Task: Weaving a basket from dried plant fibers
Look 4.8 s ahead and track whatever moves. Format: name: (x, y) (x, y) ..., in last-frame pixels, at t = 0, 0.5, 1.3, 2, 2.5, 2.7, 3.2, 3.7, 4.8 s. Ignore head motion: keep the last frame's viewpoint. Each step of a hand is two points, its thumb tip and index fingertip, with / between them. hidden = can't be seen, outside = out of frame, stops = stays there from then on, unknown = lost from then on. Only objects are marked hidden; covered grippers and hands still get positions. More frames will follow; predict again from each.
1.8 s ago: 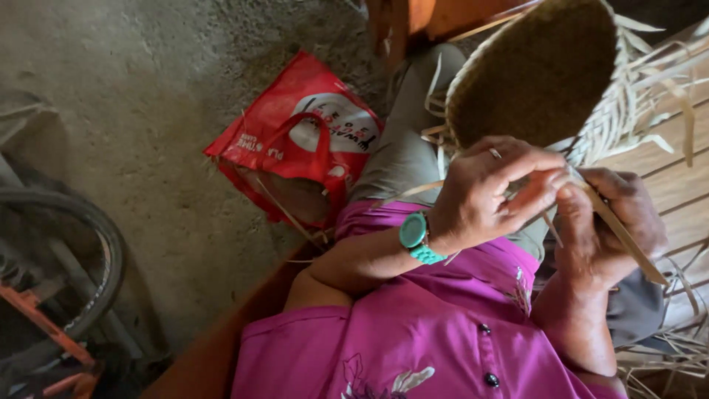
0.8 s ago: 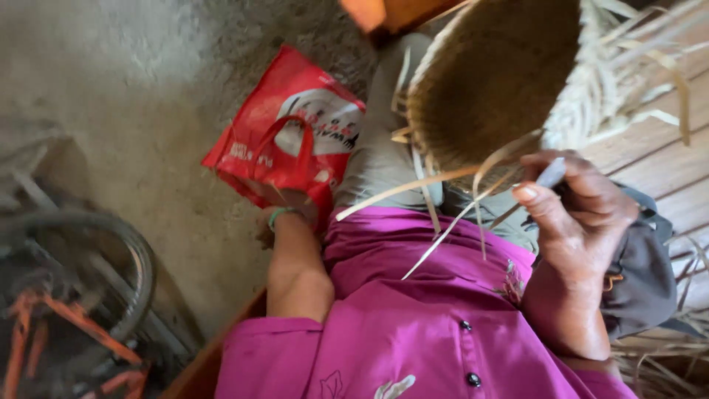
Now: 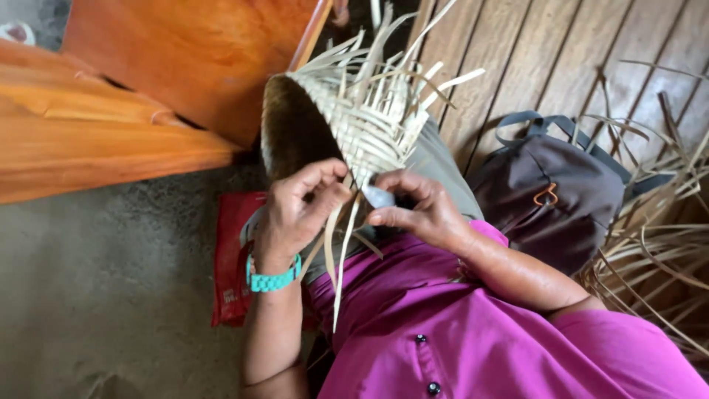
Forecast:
woven fiber basket: (338, 131) (362, 126) (353, 131) (355, 131) (352, 132) (352, 132) (354, 133) (359, 126) (328, 142)
left hand: (349, 194)/(346, 173) (353, 208)/(356, 195) (327, 204)/(328, 208) (322, 193)/(317, 199) (324, 189)/(316, 195) (325, 191)/(317, 197) (335, 182)/(331, 188) (363, 184)/(341, 166) (358, 193)/(318, 153)
right hand: (371, 222)/(375, 195) (372, 220)/(375, 197) (371, 220)/(375, 198) (370, 219)/(373, 198) (369, 218)/(372, 197) (368, 218)/(371, 197) (368, 219)/(371, 198) (368, 222)/(368, 201) (361, 196)/(359, 173)

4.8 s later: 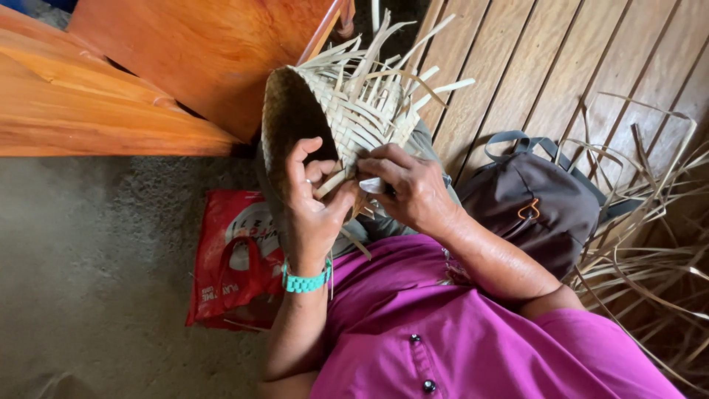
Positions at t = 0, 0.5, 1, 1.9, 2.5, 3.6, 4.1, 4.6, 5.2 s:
small knife: (373, 186) (389, 187) (425, 241) (368, 188) (368, 186) (379, 186) stops
left hand: (356, 185)/(320, 143) (343, 182)/(289, 146) (343, 172)/(339, 163) (339, 174)/(335, 156) (348, 179)/(342, 167) (347, 192)/(367, 182) (364, 194)/(344, 198) (351, 183)/(338, 195) (322, 159)/(323, 172)
right hand: (359, 188)/(358, 166) (377, 197)/(380, 183) (407, 248)/(408, 243) (365, 193)/(373, 187) (363, 189)/(373, 187) (371, 196)/(380, 192) stops

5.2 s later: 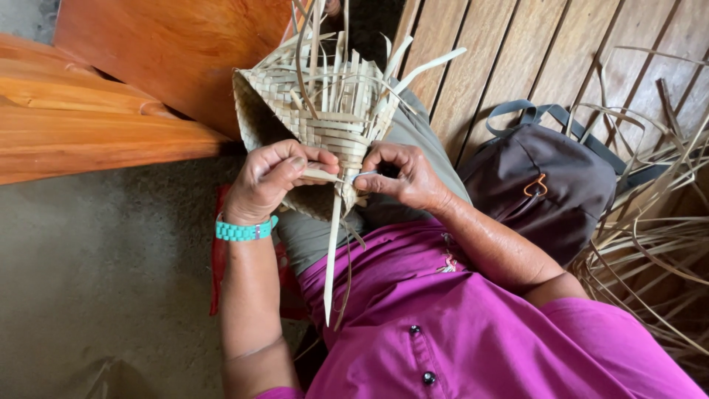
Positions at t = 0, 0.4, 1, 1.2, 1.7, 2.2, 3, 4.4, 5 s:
small knife: (367, 174) (367, 176) (364, 178) (363, 178) (360, 177) (359, 175) (353, 180) stops
left hand: (303, 156)/(307, 169) (298, 157)/(300, 170) (317, 180)/(305, 190) (323, 184)/(309, 190) (327, 182)/(319, 185) (324, 177)/(315, 180) (324, 178)/(318, 179) stops
right hand: (357, 188)/(366, 183) (357, 190)/(365, 183) (355, 191)/(362, 184) (354, 190)/(360, 183) (353, 190)/(356, 181) (352, 189)/(354, 181) (348, 192)/(354, 185) (346, 197)/(357, 190) (347, 198)/(358, 190)

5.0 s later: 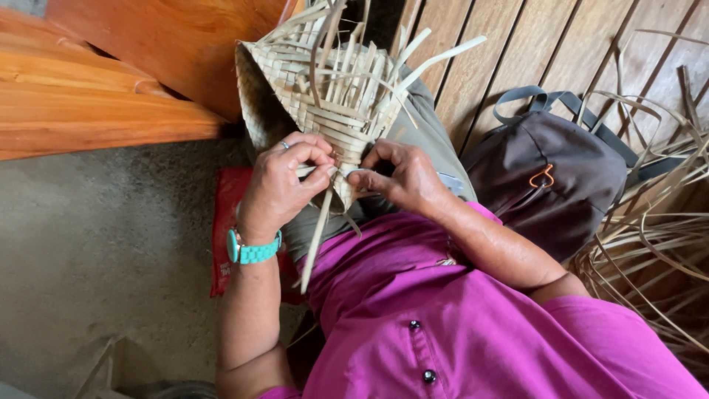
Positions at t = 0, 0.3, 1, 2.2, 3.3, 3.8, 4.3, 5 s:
left hand: (332, 166)/(326, 167) (332, 166)/(326, 167) (335, 174)/(331, 172) (332, 171)/(331, 168) (332, 170)/(338, 173) (329, 165)/(325, 165) (331, 174)/(326, 179) (339, 179)/(331, 180)
right hand: (352, 185)/(364, 176) (349, 181)/(364, 175) (356, 184)/(365, 177) (354, 184)/(363, 177) (356, 183)/(366, 176) (356, 184)/(366, 176) (370, 177)/(369, 165) (355, 194)/(360, 167)

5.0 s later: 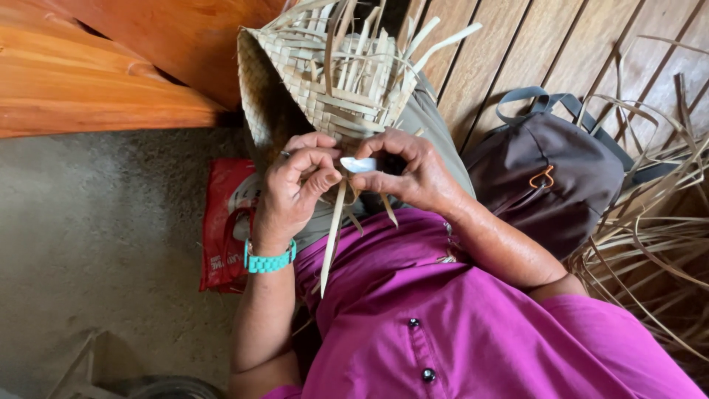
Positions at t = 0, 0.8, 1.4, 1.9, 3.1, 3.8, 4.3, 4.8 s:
small knife: (361, 165) (368, 186) (371, 240) (369, 169) (362, 174) stops
left hand: (340, 170)/(332, 172) (353, 172)/(345, 173) (340, 154)/(334, 159) (345, 155)/(338, 160) (348, 155)/(341, 159) (350, 150)/(341, 153) (352, 153)/(346, 156) (345, 165)/(338, 165)
right hand: (356, 186)/(361, 159) (363, 196)/(371, 185) (371, 257)/(376, 242) (370, 177)/(378, 171) (368, 180)/(375, 175) (365, 173)/(371, 172) (366, 175)/(374, 170) (366, 180)/(374, 173)

